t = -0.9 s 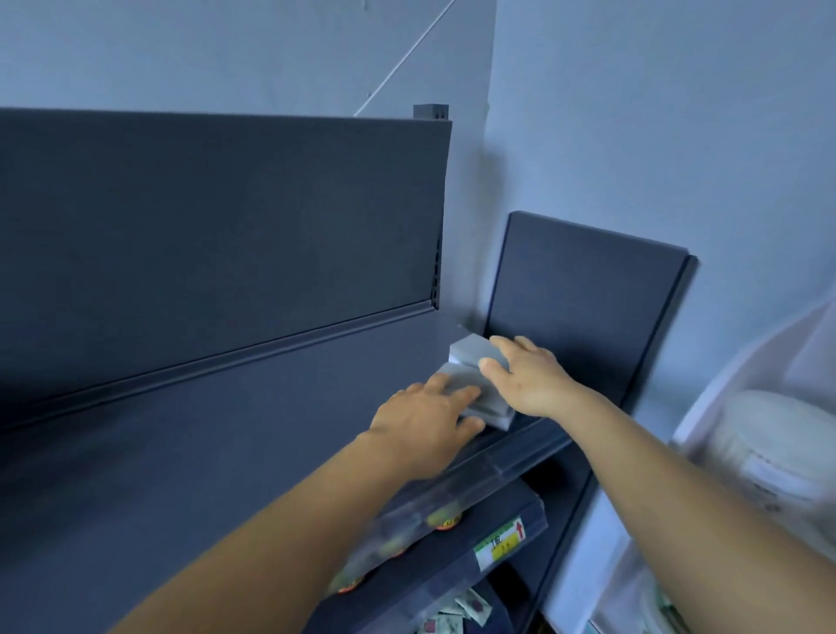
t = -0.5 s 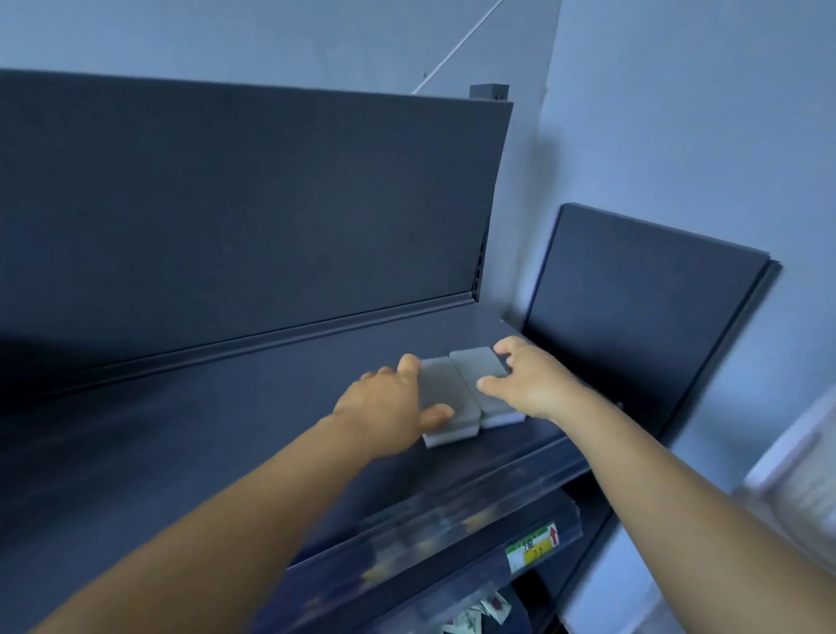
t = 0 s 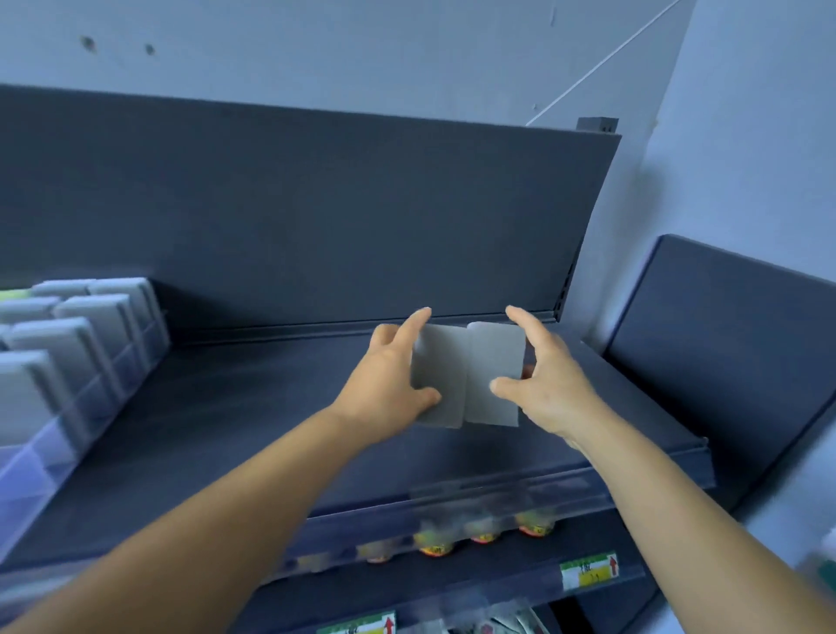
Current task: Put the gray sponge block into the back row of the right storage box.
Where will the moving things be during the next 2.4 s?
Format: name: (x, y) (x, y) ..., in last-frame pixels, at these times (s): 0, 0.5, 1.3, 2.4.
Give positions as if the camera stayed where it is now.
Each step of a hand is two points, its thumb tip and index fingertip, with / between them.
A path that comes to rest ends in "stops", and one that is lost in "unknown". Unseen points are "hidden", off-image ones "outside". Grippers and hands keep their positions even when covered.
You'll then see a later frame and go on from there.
gray sponge block: (439, 375) (215, 373) outside outside
gray sponge block: (494, 374) (297, 359) outside outside
left hand: (435, 387)/(427, 304) (216, 364)/(208, 287) outside outside
right hand: (495, 378)/(506, 304) (300, 346)/(301, 300) outside outside

